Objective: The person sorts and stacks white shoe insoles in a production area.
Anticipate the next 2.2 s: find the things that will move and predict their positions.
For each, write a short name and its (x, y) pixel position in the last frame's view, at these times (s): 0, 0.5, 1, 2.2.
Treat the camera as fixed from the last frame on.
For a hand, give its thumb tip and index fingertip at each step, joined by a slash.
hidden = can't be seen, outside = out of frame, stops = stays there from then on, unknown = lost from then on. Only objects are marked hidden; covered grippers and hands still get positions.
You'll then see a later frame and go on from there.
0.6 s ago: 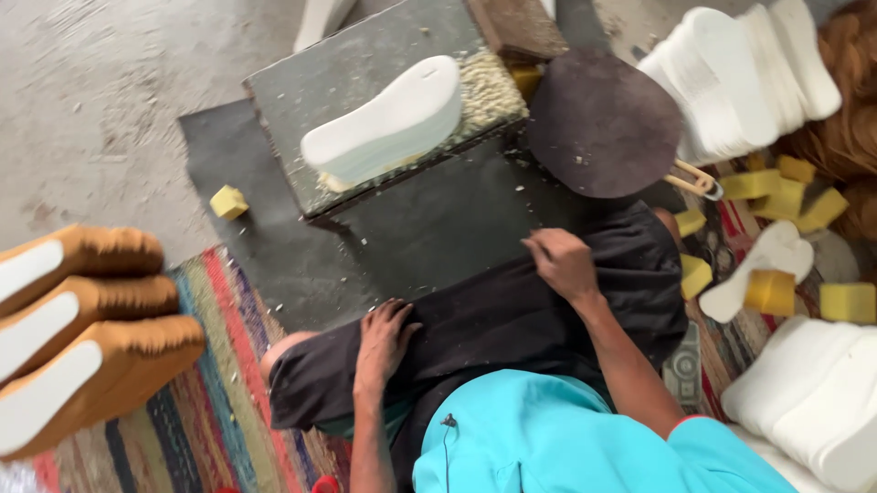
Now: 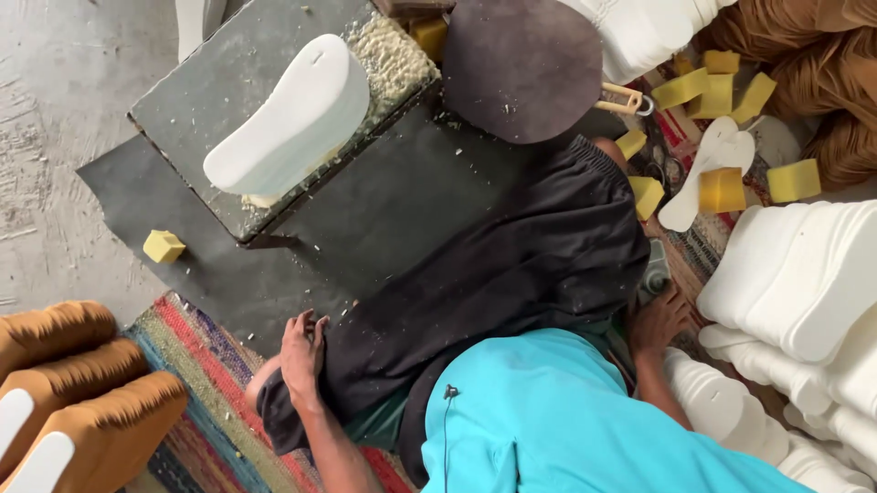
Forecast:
smartphone in a grey patterned case: (654, 274) (648, 272) (649, 269) (653, 292)
right hand: (638, 285)/(676, 282) (628, 287)/(669, 269) (629, 281)/(673, 265) (689, 278)/(667, 256)

